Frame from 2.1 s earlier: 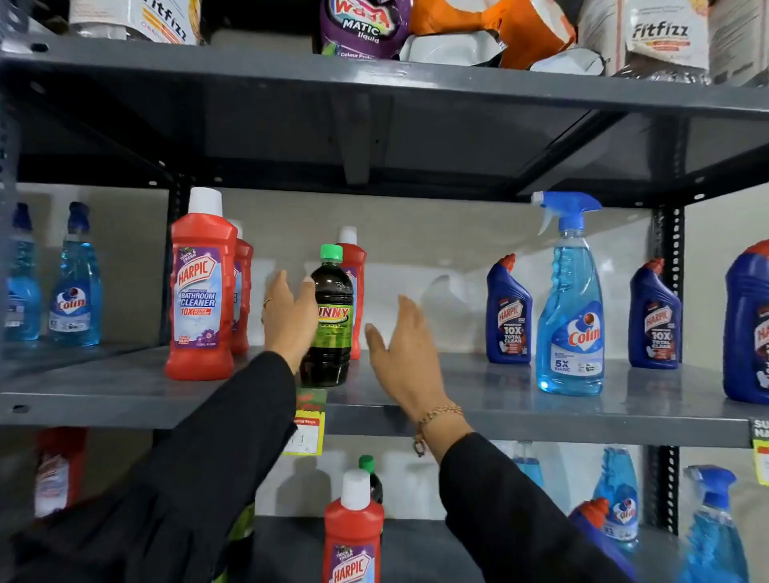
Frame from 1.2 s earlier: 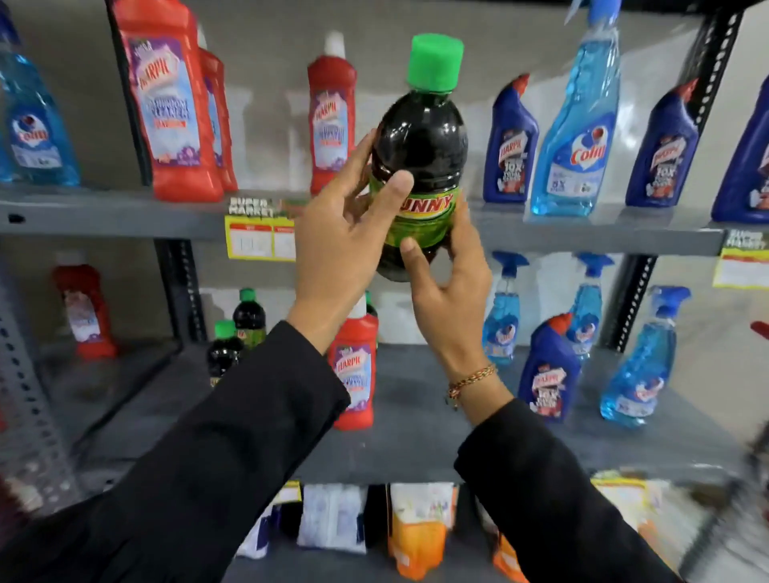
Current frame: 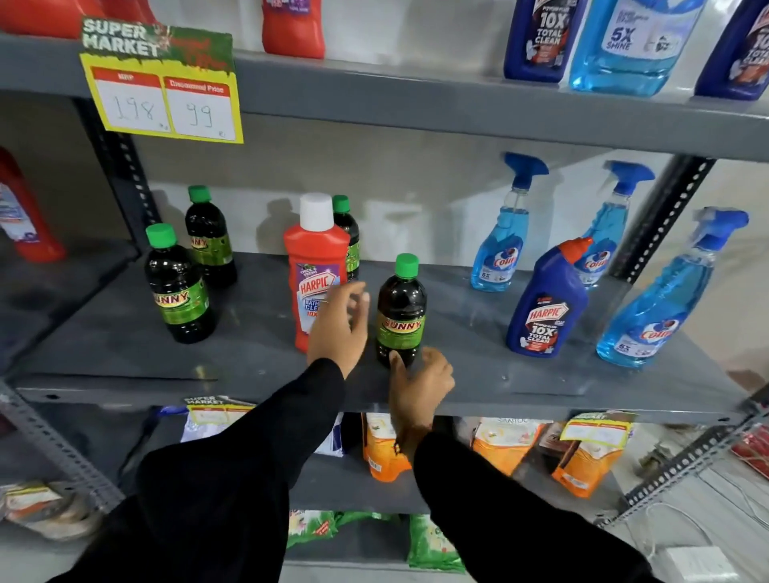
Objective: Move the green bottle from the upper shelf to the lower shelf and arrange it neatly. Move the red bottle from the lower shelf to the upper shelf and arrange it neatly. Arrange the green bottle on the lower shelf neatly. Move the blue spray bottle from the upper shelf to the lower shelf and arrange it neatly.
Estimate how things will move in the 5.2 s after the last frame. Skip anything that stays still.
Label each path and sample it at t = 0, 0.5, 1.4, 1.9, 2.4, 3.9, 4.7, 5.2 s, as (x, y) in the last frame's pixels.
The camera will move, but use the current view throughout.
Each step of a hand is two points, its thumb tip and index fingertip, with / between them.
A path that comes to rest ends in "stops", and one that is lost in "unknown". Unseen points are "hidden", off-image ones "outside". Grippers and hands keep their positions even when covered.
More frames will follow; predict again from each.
dark Sunny bottle with green cap: (401, 315) (401, 316) hidden hidden outside hidden hidden hidden
red Harpic bathroom cleaner bottle: (316, 276) (318, 286) outside outside outside outside stops
left hand: (366, 294)/(362, 283) (301, 274)/(291, 263) outside outside outside (324, 301)/(309, 277) (344, 242)/(343, 225) outside
right hand: (392, 360)/(405, 357) (312, 314)/(331, 301) outside outside outside (325, 337)/(343, 304) (375, 270)/(375, 284) outside

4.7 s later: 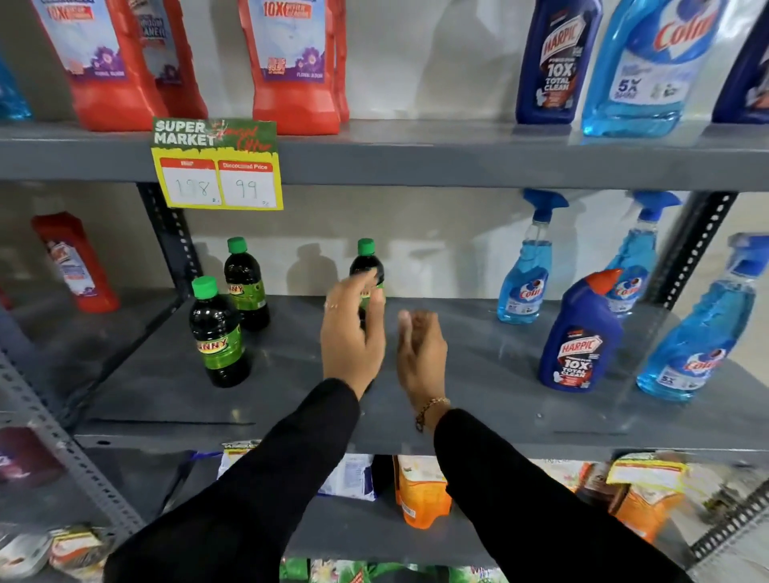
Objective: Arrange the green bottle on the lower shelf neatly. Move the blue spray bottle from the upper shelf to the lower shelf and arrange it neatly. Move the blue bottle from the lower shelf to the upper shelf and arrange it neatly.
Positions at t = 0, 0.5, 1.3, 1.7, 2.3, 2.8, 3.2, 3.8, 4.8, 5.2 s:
blue Colin spray bottle: (655, 42) (655, 42) outside (707, 44) (514, 340) (500, 321) (529, 312) stops
dark blue Harpic toilet cleaner bottle: (582, 335) (582, 335) (582, 335) (582, 335) (582, 335) (582, 335) (586, 330) (599, 341) outside (656, 10)
left hand: (374, 288)/(373, 271) outside outside outside (518, 361)/(496, 330) (484, 340)/(464, 320) (605, 326)/(577, 289) (616, 330)/(587, 310) outside outside
right hand: (404, 311)/(405, 324) (701, 8)/(715, 1) outside outside (522, 386)/(538, 354) (496, 365)/(508, 339) (590, 365)/(617, 345) (618, 372)/(657, 338) outside (701, 14)/outside

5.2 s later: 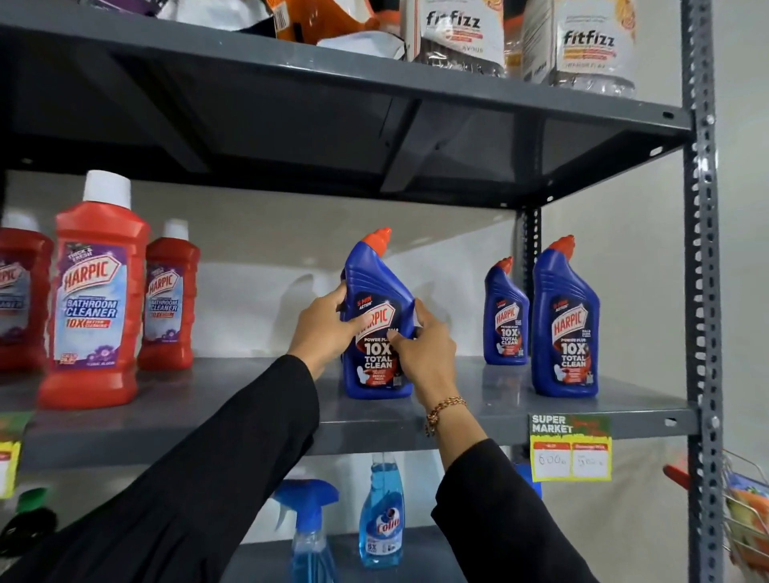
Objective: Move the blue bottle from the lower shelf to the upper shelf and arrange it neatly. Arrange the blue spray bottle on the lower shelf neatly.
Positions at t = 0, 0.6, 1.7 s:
blue Colin spray bottle: (310, 555) (310, 555) (425, 562)
left hand: (382, 309)/(369, 282) (297, 565)/(283, 547) (424, 564)/(401, 542)
right hand: (390, 330)/(401, 302) outside/(340, 552) outside/(452, 548)

